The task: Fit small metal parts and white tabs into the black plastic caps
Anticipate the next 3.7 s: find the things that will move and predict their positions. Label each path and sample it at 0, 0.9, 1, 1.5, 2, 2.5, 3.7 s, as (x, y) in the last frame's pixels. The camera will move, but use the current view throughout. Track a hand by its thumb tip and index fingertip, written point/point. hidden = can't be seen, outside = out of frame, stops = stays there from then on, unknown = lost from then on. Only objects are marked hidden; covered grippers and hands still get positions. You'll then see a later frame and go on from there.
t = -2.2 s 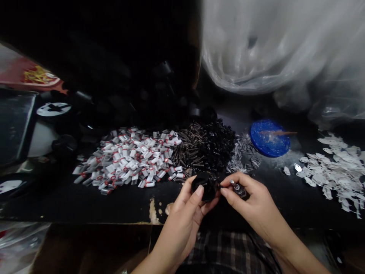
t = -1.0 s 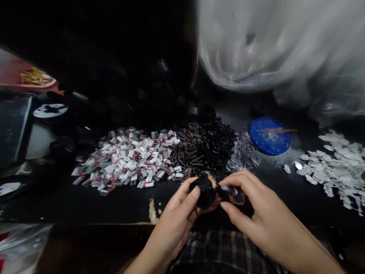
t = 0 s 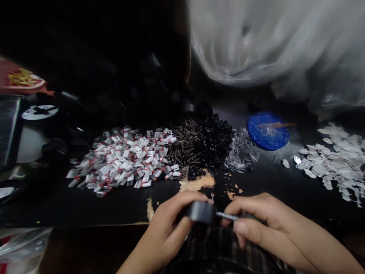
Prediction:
round black plastic cap: (202, 212) (202, 187) (202, 186) (214, 184) (221, 189) (219, 186) (214, 183)
small metal hand tool: (233, 218) (237, 192) (238, 192) (230, 199) (229, 205) (299, 165) (238, 205)
flat white tab: (286, 163) (286, 163) (286, 163) (286, 163) (286, 163) hidden (218, 188)
left hand: (196, 208)/(206, 196) (200, 184)/(203, 174) (201, 185)/(203, 173) (217, 197)/(216, 184) (224, 202)/(222, 190) (213, 190)/(213, 177) (209, 194)/(210, 179)
right hand: (228, 223)/(223, 228) (224, 187)/(222, 191) (224, 187)/(223, 192) (226, 188)/(220, 196) (233, 194)/(232, 203) (284, 163)/(285, 161) (226, 194)/(217, 196)

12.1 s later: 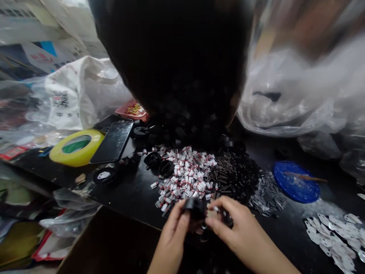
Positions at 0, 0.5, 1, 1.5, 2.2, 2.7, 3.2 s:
round black plastic cap: (195, 208) (163, 207) (188, 194) (196, 202) (195, 202) (201, 195) (205, 190)
small metal hand tool: (224, 216) (210, 183) (217, 196) (232, 158) (236, 194) (244, 201) (234, 206)
left hand: (188, 208)/(191, 198) (159, 204)/(162, 196) (185, 194)/(186, 185) (193, 200)/(193, 191) (194, 198)/(195, 189) (199, 195)/(202, 190) (206, 189)/(207, 184)
right hand: (208, 212)/(208, 210) (207, 183)/(208, 185) (209, 194)/(209, 194) (233, 166)/(226, 159) (228, 188)/(220, 183) (231, 194)/(229, 196) (230, 203)/(223, 202)

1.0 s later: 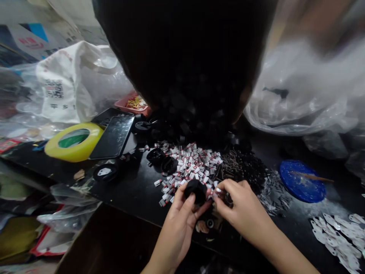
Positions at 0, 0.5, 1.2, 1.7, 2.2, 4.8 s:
round black plastic cap: (195, 193) (203, 202) (202, 202) (208, 195) (213, 190) hidden
small metal hand tool: (225, 196) (239, 157) (244, 195) (253, 202) (243, 207) (341, 213)
white insert with red ring: hidden hidden hidden (224, 196) (230, 191) (309, 202)
left hand: (192, 194)/(192, 183) (200, 200)/(199, 190) (202, 198)/(201, 188) (206, 195)/(209, 190) (213, 189)/(214, 183) unknown
right hand: (216, 194)/(216, 194) (241, 165)/(233, 158) (235, 188)/(227, 183) (240, 195)/(237, 197) (238, 204)/(231, 202) (318, 201)/(316, 207)

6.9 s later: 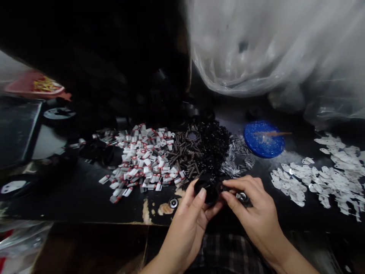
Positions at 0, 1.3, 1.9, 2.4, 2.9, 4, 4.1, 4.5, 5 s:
round black plastic cap: (207, 190) (207, 198) (206, 219) (208, 194) (208, 190) (221, 191) (220, 192) (223, 196) (222, 188)
small metal hand tool: (241, 197) (234, 198) (236, 221) (240, 188) (250, 202) (240, 208) (237, 208) (241, 208) (283, 183)
left hand: (203, 187)/(207, 178) (204, 193)/(209, 187) (203, 213)/(209, 202) (206, 194)/(208, 182) (206, 190)/(210, 181) (222, 203)/(222, 193) (223, 204)/(223, 194) (220, 203)/(220, 192) (215, 194)/(216, 183)
right hand: (224, 191)/(223, 187) (228, 204)/(223, 198) (233, 217)/(232, 229) (236, 185)/(236, 190) (230, 194)/(232, 201) (232, 196)/(231, 204) (232, 196)/(232, 205) (245, 195)/(240, 200) (264, 178)/(264, 180)

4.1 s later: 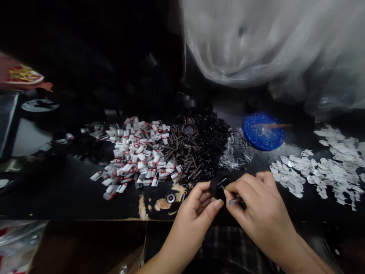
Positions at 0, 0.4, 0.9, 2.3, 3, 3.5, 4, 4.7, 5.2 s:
round black plastic cap: (220, 186) (222, 190) (221, 182) (218, 191) (126, 246) hidden hidden hidden hidden
round black plastic cap: hidden hidden hidden hidden hidden (95, 155) (175, 195) (147, 183) (140, 183)
small metal hand tool: (237, 202) (241, 202) (284, 176) (241, 214) (222, 204) (219, 210) (199, 194) (182, 173) (165, 147)
flat white tab: hidden hidden (264, 170) (221, 193) (126, 254) hidden hidden hidden hidden
left hand: (223, 198)/(223, 189) (220, 197)/(220, 186) (214, 188)/(215, 177) (217, 189)/(212, 188) (117, 243)/(126, 235) (101, 162)/(103, 157) (166, 209)/(165, 191) (143, 182)/(147, 171) (140, 181)/(141, 170)
right hand: (232, 190)/(232, 199) (245, 189)/(240, 194) (265, 172)/(264, 174) (227, 202)/(223, 209) (206, 201)/(203, 203) (204, 209)/(201, 208) (178, 197)/(177, 193) (170, 175)/(174, 176) (166, 150)/(167, 151)

